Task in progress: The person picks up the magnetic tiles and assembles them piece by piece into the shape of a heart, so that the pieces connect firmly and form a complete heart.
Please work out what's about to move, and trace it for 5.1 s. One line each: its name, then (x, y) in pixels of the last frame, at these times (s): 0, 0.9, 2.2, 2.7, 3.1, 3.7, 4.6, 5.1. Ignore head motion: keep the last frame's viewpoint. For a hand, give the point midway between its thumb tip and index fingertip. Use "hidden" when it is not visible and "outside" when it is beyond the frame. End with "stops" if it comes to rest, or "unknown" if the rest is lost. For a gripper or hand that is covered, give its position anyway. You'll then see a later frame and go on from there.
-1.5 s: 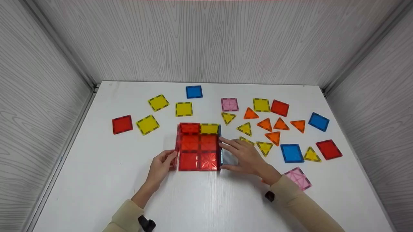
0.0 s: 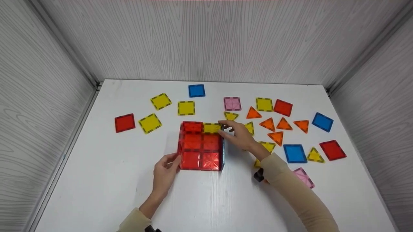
red square tile: (179, 158) (183, 139) (192, 130) stops
yellow square tile: (150, 123) (150, 123) (150, 123) (150, 123) (150, 123) (152, 123) (154, 126) (163, 134)
left hand: (178, 152) (174, 135) (181, 123) (165, 121) (152, 122) (156, 120) (157, 123) (162, 125)
right hand: (216, 124) (225, 145) (221, 160) (220, 156) stops

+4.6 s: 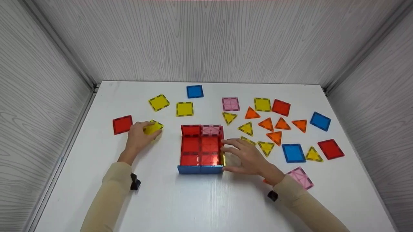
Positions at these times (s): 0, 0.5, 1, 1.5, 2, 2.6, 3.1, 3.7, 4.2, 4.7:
yellow square tile: (153, 128) (161, 136) (169, 140) (175, 140) (179, 140) stops
left hand: (155, 124) (160, 126) (168, 129) (176, 130) (177, 130) (159, 125) (135, 123) (131, 120) (130, 122) (129, 125)

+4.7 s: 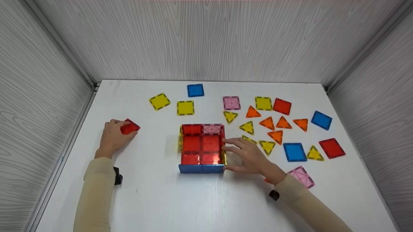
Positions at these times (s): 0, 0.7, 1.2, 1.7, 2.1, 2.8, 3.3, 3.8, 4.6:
red square tile: (130, 127) (152, 136) (168, 152) (178, 162) (179, 161) (185, 161) stops
left hand: (130, 124) (151, 129) (167, 143) (178, 149) (179, 149) (185, 146) (174, 119) (181, 107) (187, 108)

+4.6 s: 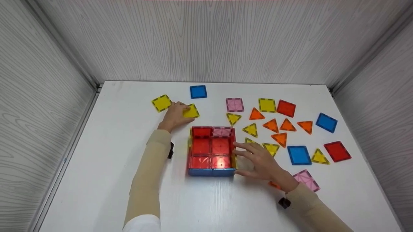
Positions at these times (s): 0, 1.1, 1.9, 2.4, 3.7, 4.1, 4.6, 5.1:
yellow square tile: (190, 111) (199, 124) (201, 136) stops
yellow square tile: (162, 103) (162, 103) (162, 103) (162, 103) (165, 107) (166, 108) (167, 110) (178, 110)
left hand: (189, 110) (199, 124) (202, 136) (189, 119) (167, 113) (165, 107) (165, 110) (177, 110)

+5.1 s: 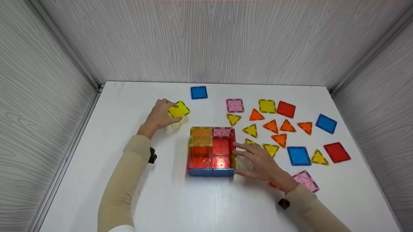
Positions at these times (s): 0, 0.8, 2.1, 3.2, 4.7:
magnetic tile box assembly: (212, 152) (212, 152) (213, 152) (202, 150) (201, 150)
red square tile: (189, 163) (189, 163) (189, 163) (178, 161) (177, 161)
yellow square tile: (201, 137) (201, 137) (201, 137) (191, 135) (191, 135)
yellow square tile: (179, 110) (218, 126) (222, 136) (213, 135) (213, 135)
left hand: (177, 110) (215, 127) (213, 136) (188, 132) (187, 132)
right hand: (230, 159) (231, 162) (231, 160) (221, 153) (233, 104)

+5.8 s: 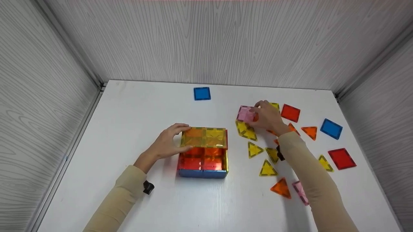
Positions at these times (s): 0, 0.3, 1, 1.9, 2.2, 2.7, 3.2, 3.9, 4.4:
magnetic tile box assembly: (203, 153) (203, 153) (203, 153) (203, 153) (203, 153) (203, 153) (203, 153) (204, 153) (212, 154)
red square tile: (179, 164) (179, 164) (179, 164) (179, 164) (179, 164) (179, 164) (179, 164) (179, 163) (187, 164)
yellow square tile: (194, 137) (194, 137) (194, 137) (194, 137) (194, 137) (194, 137) (194, 137) (193, 137) (202, 138)
pink square tile: (246, 114) (242, 114) (237, 116) (239, 112) (239, 114) (238, 126) (219, 159) (216, 159) (224, 161)
yellow triangle tile: (241, 126) (238, 127) (233, 128) stops
yellow triangle tile: (250, 133) (247, 134) (242, 134) stops
right hand: (246, 113) (242, 114) (233, 119) (234, 115) (237, 114) (235, 129) (217, 162) (214, 163) (226, 164)

